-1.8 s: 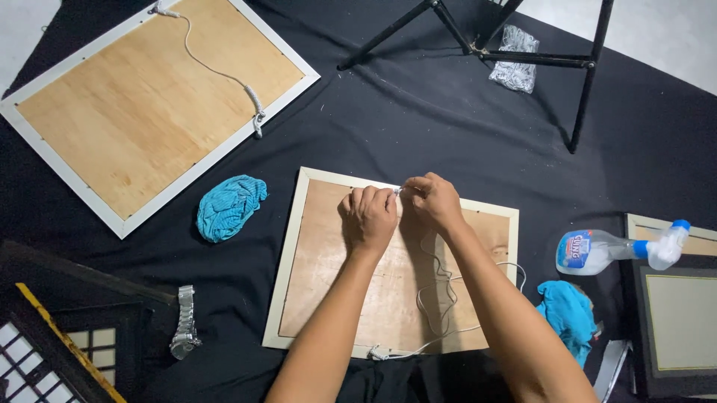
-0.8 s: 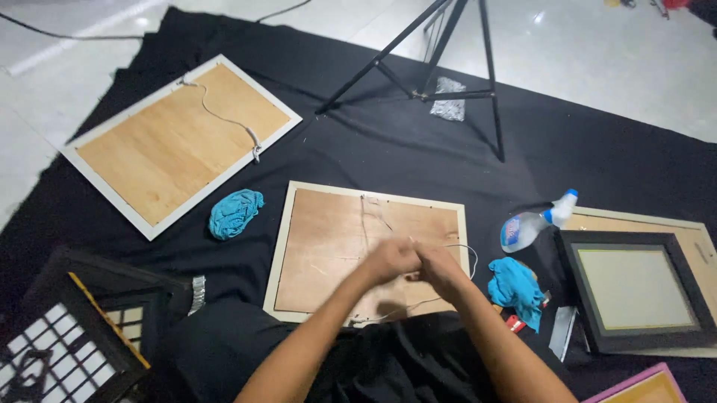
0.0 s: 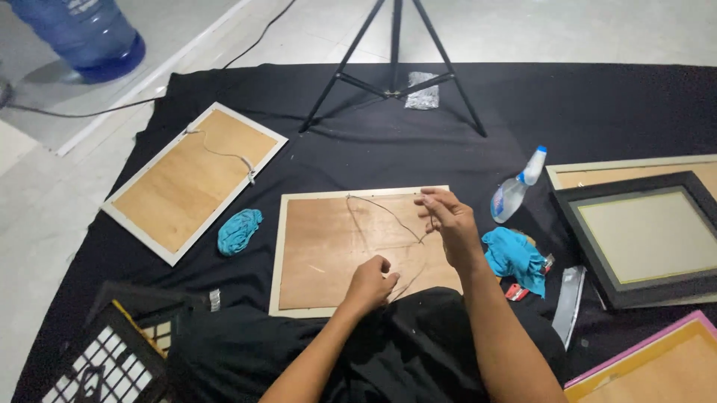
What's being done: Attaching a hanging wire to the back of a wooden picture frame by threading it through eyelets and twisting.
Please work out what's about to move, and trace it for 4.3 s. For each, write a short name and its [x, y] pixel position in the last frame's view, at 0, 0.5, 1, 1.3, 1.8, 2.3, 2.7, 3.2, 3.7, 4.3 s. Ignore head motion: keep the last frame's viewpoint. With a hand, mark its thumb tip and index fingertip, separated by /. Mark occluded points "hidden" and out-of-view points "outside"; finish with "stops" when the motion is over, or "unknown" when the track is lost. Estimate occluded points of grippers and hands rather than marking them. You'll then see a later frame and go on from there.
white hanging wire: [412, 233] [402, 224] [390, 218] [389, 224] [301, 201] [317, 208] [318, 209] [315, 204] [318, 203] [299, 212]
left hand: [399, 282]/[388, 273] [417, 262]/[405, 261] [409, 262]/[395, 261] [404, 262]/[399, 267] [254, 229]/[256, 229] [258, 242]/[261, 247] [259, 240]/[258, 243] [253, 238]/[249, 238] [255, 239]/[251, 240] [260, 242]/[252, 244]
right hand: [424, 199]/[419, 200] [454, 178]/[443, 186] [426, 187]/[423, 197] [429, 189]/[437, 194] [383, 231]/[400, 224] [425, 253]/[435, 243] [395, 233]/[402, 222] [411, 216]/[412, 216] [422, 212]/[422, 213] [367, 198]/[364, 197]

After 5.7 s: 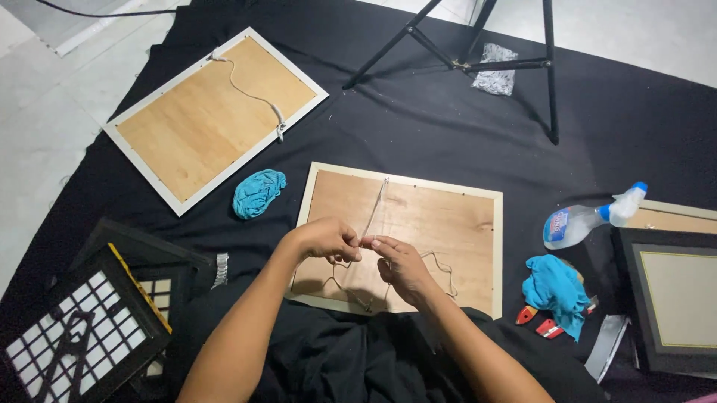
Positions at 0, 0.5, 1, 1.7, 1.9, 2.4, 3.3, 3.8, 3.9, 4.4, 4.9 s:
white hanging wire: [364, 235] [369, 233] [368, 227] [354, 226] [354, 229] [358, 240] [345, 230] [343, 219] [343, 221] [355, 222] [355, 223]
left hand: [360, 262]/[353, 257] [380, 226]/[369, 229] [373, 223]/[371, 226] [351, 218]/[350, 221] [349, 223]/[349, 225] [354, 225]/[357, 222] [347, 224]/[349, 223] [338, 230]/[343, 231] [339, 230]/[344, 232] [347, 235]/[348, 241] [349, 231]/[354, 236]
right hand: [373, 242]/[365, 238] [372, 249]/[364, 244] [370, 249]/[361, 245] [441, 243]/[442, 243] [455, 249]/[457, 250] [473, 322]/[476, 315] [452, 139]/[465, 142] [379, 243]/[384, 238] [376, 255]/[380, 255] [358, 230]/[360, 230] [359, 226]/[366, 220]

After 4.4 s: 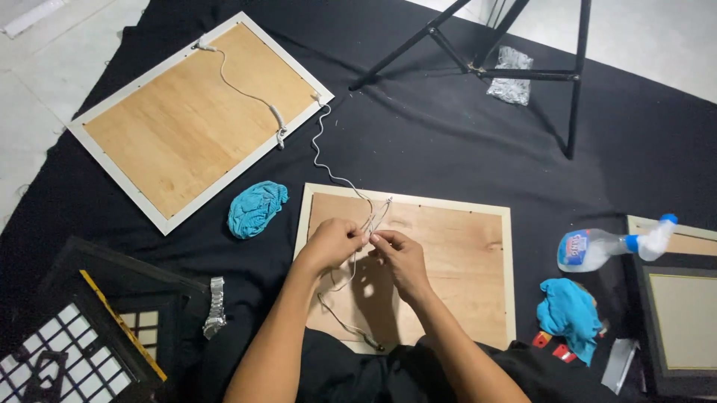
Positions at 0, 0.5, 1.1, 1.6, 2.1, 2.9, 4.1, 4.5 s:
left hand: [361, 243]/[361, 248] [365, 241]/[369, 245] [374, 244]/[373, 247] [365, 236]/[366, 238] [363, 232]/[362, 233] [357, 221]/[357, 222] [360, 225]/[365, 228] [365, 228]/[366, 229]
right hand: [373, 238]/[373, 236] [378, 236]/[384, 229] [372, 237]/[369, 228] [370, 247]/[371, 248] [371, 276]/[369, 276] [427, 266]/[418, 270] [377, 187]/[379, 184] [365, 230]/[365, 233]

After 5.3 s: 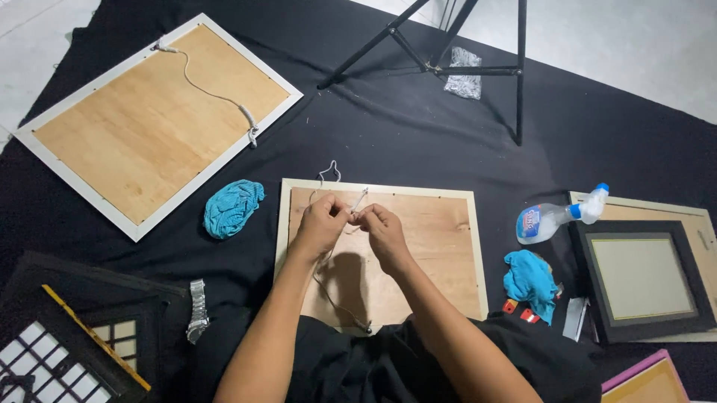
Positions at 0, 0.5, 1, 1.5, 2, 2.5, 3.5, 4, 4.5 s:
white hanging wire: [352, 212] [349, 203] [351, 182] [345, 192] [343, 193] [360, 220] [369, 199] [362, 202] [356, 222]
left hand: [350, 214]/[349, 216] [347, 210]/[346, 207] [350, 212]/[357, 202] [352, 218]/[353, 215] [352, 213]/[349, 217] [360, 223]/[359, 226] [366, 221]/[362, 225] [352, 215]/[356, 217] [351, 227]/[351, 227]
right hand: [361, 214]/[355, 220] [394, 126]/[387, 134] [328, 73]/[331, 82] [295, 84]/[303, 86] [374, 238]/[378, 227] [362, 229]/[359, 229] [391, 196]/[385, 203] [396, 202]/[394, 212] [392, 209]/[389, 168]

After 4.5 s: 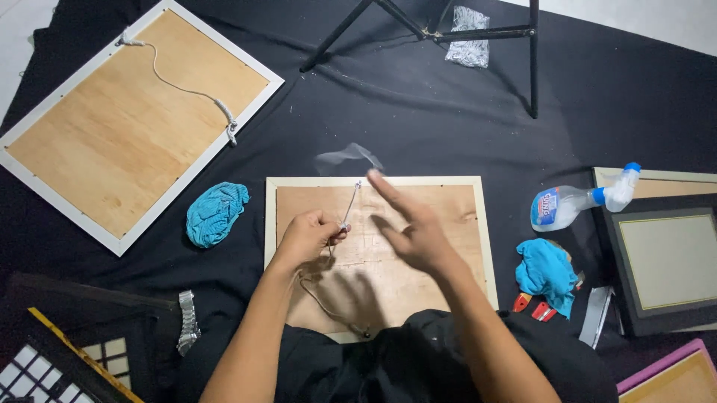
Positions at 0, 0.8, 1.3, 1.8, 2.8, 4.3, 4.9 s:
white hanging wire: [344, 226] [348, 224] [341, 219] [354, 208] [342, 221] [339, 224] [338, 216]
left hand: [338, 232]/[339, 232] [344, 233]/[341, 237] [336, 224]/[338, 221] [352, 237]/[352, 238] [335, 232]/[333, 237] [331, 231]/[333, 235] [332, 235]/[335, 227]
right hand: [376, 219]/[369, 173] [354, 235]/[352, 239] [385, 206]/[378, 214] [382, 193]/[371, 194] [432, 211]/[434, 216] [347, 226]/[343, 232] [374, 155]/[369, 164]

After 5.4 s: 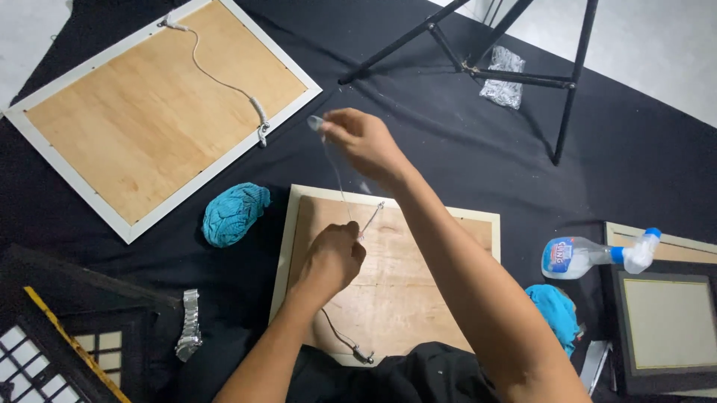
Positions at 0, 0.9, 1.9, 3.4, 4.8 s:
white hanging wire: [358, 229] [365, 236] [365, 235] [371, 244] [371, 235]
left hand: [357, 245]/[356, 241] [359, 246]/[359, 246] [355, 245]/[352, 248] [364, 252]/[362, 255] [364, 247]/[359, 252]
right hand: [324, 127]/[326, 119] [370, 242]/[365, 245] [372, 246]/[369, 236] [422, 221]/[434, 175] [375, 241]/[372, 247]

